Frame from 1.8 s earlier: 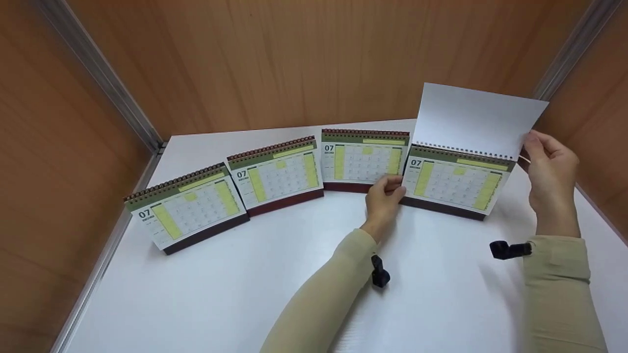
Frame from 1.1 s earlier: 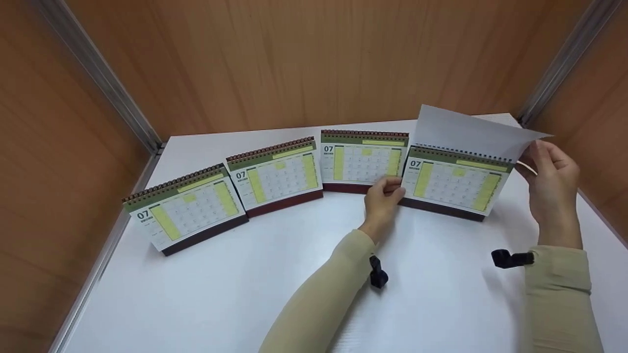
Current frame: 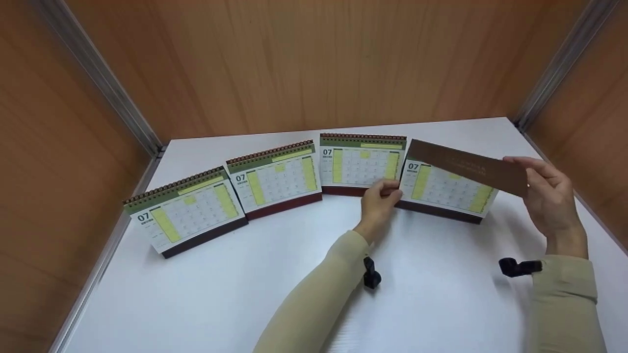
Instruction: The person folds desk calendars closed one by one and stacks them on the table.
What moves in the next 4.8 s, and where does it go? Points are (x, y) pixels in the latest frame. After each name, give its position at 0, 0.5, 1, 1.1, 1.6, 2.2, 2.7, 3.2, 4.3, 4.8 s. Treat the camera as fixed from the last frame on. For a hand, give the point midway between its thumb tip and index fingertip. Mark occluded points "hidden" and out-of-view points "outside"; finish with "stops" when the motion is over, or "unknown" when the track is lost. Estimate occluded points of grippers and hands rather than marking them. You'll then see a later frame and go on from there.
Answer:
left hand: (398, 189) (396, 189) (395, 188) (394, 186) (397, 172) (400, 169) (402, 169) (403, 169) (404, 176) (397, 177)
right hand: (514, 164) (510, 170) (506, 170) (507, 168) (496, 164) (497, 169) (497, 171) (496, 170) (502, 165) (499, 163)

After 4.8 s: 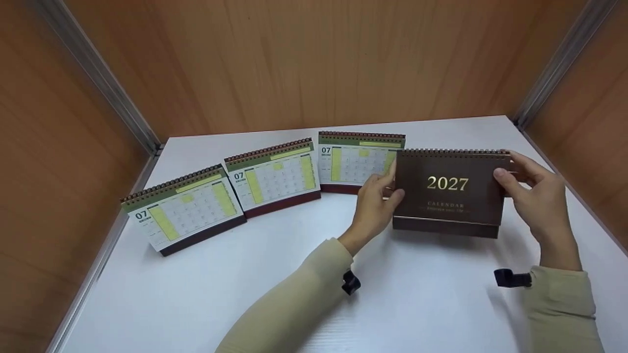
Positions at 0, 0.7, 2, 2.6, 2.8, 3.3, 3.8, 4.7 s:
brown spiral-bound 2027 desk calendar: (448, 191) (404, 204) (360, 216) (356, 222) (356, 224) (357, 230) (356, 234) (357, 236)
left hand: (395, 175) (352, 188) (313, 197) (310, 202) (310, 204) (311, 209) (314, 212) (315, 217)
right hand: (497, 162) (444, 171) (395, 181) (389, 189) (387, 191) (384, 198) (384, 202) (385, 205)

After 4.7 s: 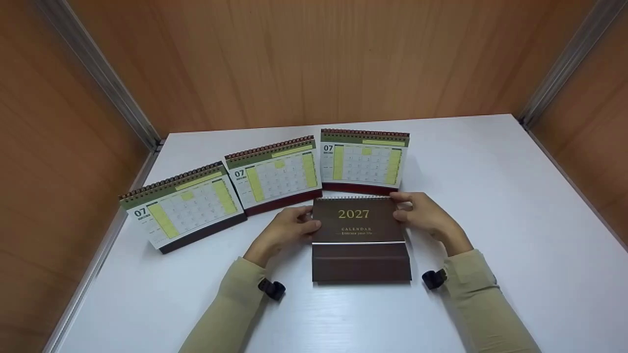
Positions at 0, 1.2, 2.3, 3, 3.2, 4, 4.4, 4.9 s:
left hand: (316, 216) (312, 185) (339, 204) (340, 213) (340, 213) unknown
right hand: (387, 204) (391, 175) (360, 206) unknown

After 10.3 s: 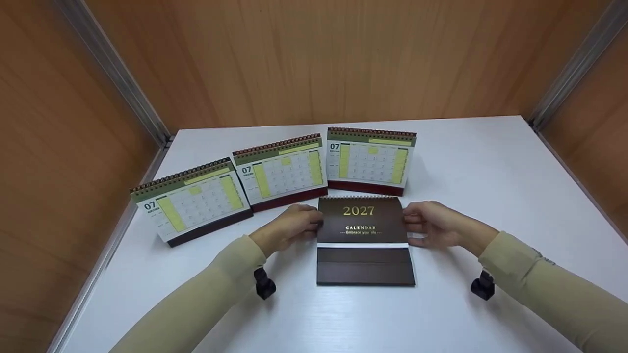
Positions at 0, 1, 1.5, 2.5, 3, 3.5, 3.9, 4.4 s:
brown spiral-bound 2027 desk calendar: (363, 238) (364, 235) (365, 235) (399, 237) (424, 237) (444, 235) (457, 235) (463, 228)
left hand: (317, 215) (318, 212) (319, 212) (351, 216) (374, 216) (394, 217) (405, 218) (413, 212)
right hand: (395, 216) (395, 211) (396, 210) (428, 212) (453, 211) (471, 207) (482, 206) (490, 201)

